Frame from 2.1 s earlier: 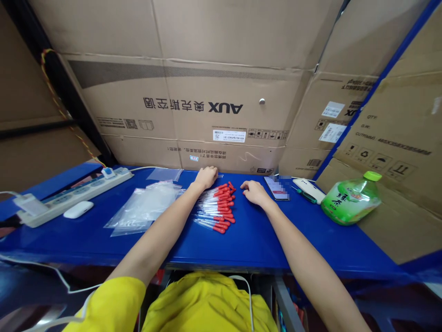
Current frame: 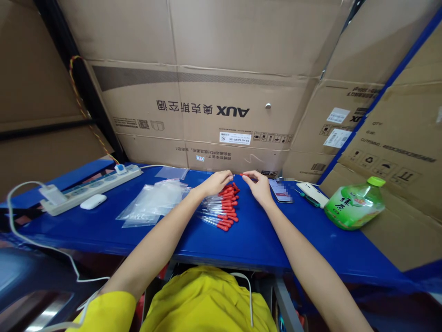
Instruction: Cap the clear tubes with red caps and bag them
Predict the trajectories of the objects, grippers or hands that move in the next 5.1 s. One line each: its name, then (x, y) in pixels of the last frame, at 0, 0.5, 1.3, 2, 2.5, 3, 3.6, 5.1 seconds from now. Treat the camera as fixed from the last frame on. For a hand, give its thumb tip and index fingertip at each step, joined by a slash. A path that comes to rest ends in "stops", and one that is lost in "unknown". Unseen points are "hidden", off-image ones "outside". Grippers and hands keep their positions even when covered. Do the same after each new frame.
red rubber cap: (245, 174) (240, 177) (238, 179) (238, 178) (243, 173) (243, 174) (235, 176) (234, 175)
left hand: (233, 177)/(232, 181) (238, 177)/(237, 183) (237, 180)/(236, 184) (237, 180)/(237, 185) (233, 171)/(236, 174) (217, 156)/(222, 169) (214, 158)/(215, 171) (216, 159)/(218, 172)
right hand: (243, 177)/(243, 175) (239, 178)/(240, 179) (238, 180)/(239, 181) (238, 179)/(239, 180) (240, 175)/(241, 175) (239, 176)/(241, 175) (236, 179)/(237, 179) (234, 179)/(235, 179)

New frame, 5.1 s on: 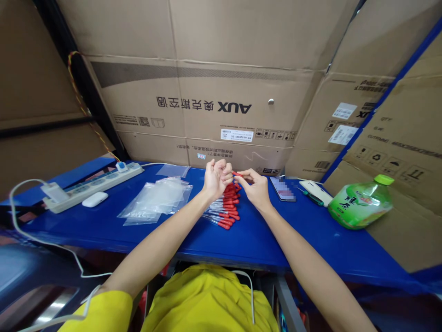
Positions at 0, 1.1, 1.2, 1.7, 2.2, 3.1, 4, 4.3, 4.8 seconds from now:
red rubber cap: hidden hidden hidden (242, 189) (243, 184) (246, 182) (245, 171) (241, 173) (241, 171)
clear tube: hidden (223, 179) (223, 179) (222, 180) (222, 180) (221, 181) (233, 171) stops
left hand: (217, 157)/(219, 170) (218, 181)/(221, 183) (218, 181)/(220, 182) (217, 181)/(222, 181) (221, 181)/(221, 182) (218, 185)/(222, 184) (231, 173)/(232, 170) (238, 174)/(238, 178) (239, 172)/(240, 177)
right hand: (236, 177)/(236, 177) (242, 183)/(236, 177) (241, 185)/(235, 180) (244, 193)/(237, 192) (246, 186)/(240, 185) (246, 185)/(241, 183) (242, 175)/(244, 169) stops

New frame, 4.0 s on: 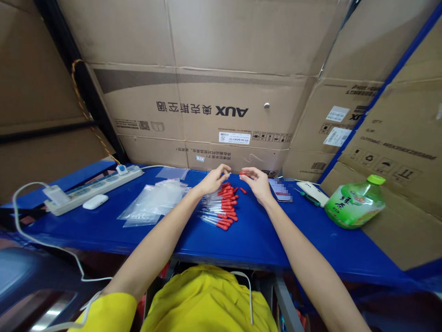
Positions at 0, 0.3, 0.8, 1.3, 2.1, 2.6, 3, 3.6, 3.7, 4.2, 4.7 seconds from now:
left hand: (229, 175)/(231, 172) (236, 175)/(236, 179) (236, 173)/(238, 179) (237, 175)/(239, 177) (235, 175)/(239, 177) (237, 176)/(240, 178) (238, 177)/(240, 179) (234, 172)/(237, 173) (231, 165)/(234, 169) (214, 155)/(224, 170) (211, 158)/(214, 169)
right hand: (240, 176)/(242, 171) (239, 175)/(240, 174) (239, 174)/(242, 173) (239, 175)/(242, 176) (239, 177)/(238, 176) (240, 176)/(239, 178) (240, 178)/(237, 179) (241, 175)/(240, 174) (243, 173)/(244, 171) (239, 177)/(238, 173) (237, 178)/(237, 177)

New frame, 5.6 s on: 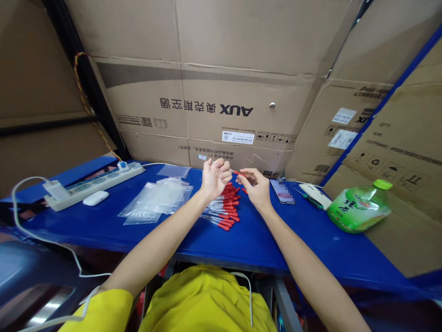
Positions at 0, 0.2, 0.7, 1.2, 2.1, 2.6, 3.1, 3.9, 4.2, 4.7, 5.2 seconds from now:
left hand: (214, 157)/(217, 168) (210, 155)/(217, 167) (215, 157)/(217, 168) (216, 158)/(217, 170) (212, 156)/(215, 167) (214, 158)/(215, 169) (215, 157)/(216, 169) (218, 159)/(219, 170) (220, 158)/(221, 164) (236, 190)/(235, 175) (228, 207)/(232, 185)
right hand: (239, 177)/(240, 173) (237, 178)/(237, 173) (237, 178)/(238, 176) (236, 178)/(237, 178) (235, 179)/(236, 174) (235, 179)/(236, 179) (236, 179)/(236, 179) (235, 180)/(235, 178) (238, 178)/(238, 176) (231, 183)/(229, 182) (242, 195)/(236, 190)

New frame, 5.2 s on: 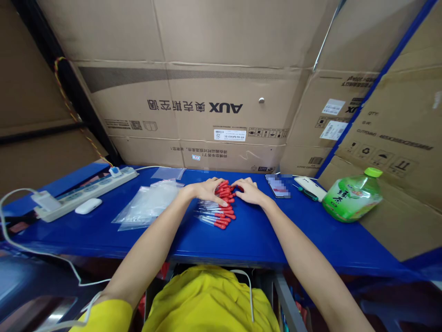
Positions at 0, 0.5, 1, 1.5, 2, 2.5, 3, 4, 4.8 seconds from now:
bunch of red-capped clear tubes: (219, 187) (219, 183) (217, 178) (216, 176) (216, 176) (216, 177) (215, 177) (216, 182) (216, 182)
left hand: (224, 206)/(227, 184) (222, 190)/(226, 175) (218, 183)/(221, 172) (217, 179)/(219, 167) (217, 179)/(220, 169) (217, 179)/(220, 170) (216, 180)/(219, 168) (221, 185)/(226, 169) (229, 179)/(233, 172)
right hand: (238, 193)/(232, 189) (238, 190)/(233, 184) (232, 190)/(225, 187) (232, 188)/(226, 190) (231, 186)/(228, 187) (233, 187)/(228, 186) (231, 188)/(230, 188) (244, 176)/(244, 178) (238, 174)/(237, 175)

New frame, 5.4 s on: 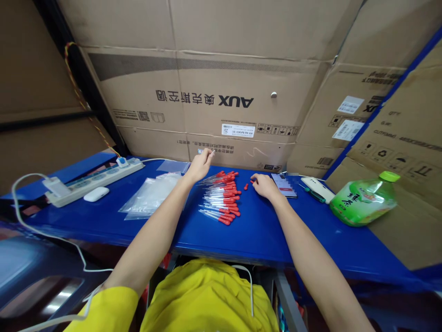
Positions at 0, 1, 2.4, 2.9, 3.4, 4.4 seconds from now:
clear tube: (211, 154) (236, 168) (236, 170) (237, 168) (238, 168) (232, 165)
red rubber cap: (253, 181) (244, 167) (243, 170) (244, 169) (247, 168) (241, 169)
left hand: (213, 155)/(213, 157) (238, 170)/(237, 177) (240, 172)/(243, 173) (241, 170)/(244, 172) (238, 168)/(241, 172) (214, 150)/(217, 162)
right hand: (254, 183)/(250, 179) (241, 171)/(241, 169) (242, 170)/(244, 169) (244, 169)/(245, 169) (242, 171)/(243, 167) (240, 172)/(242, 171)

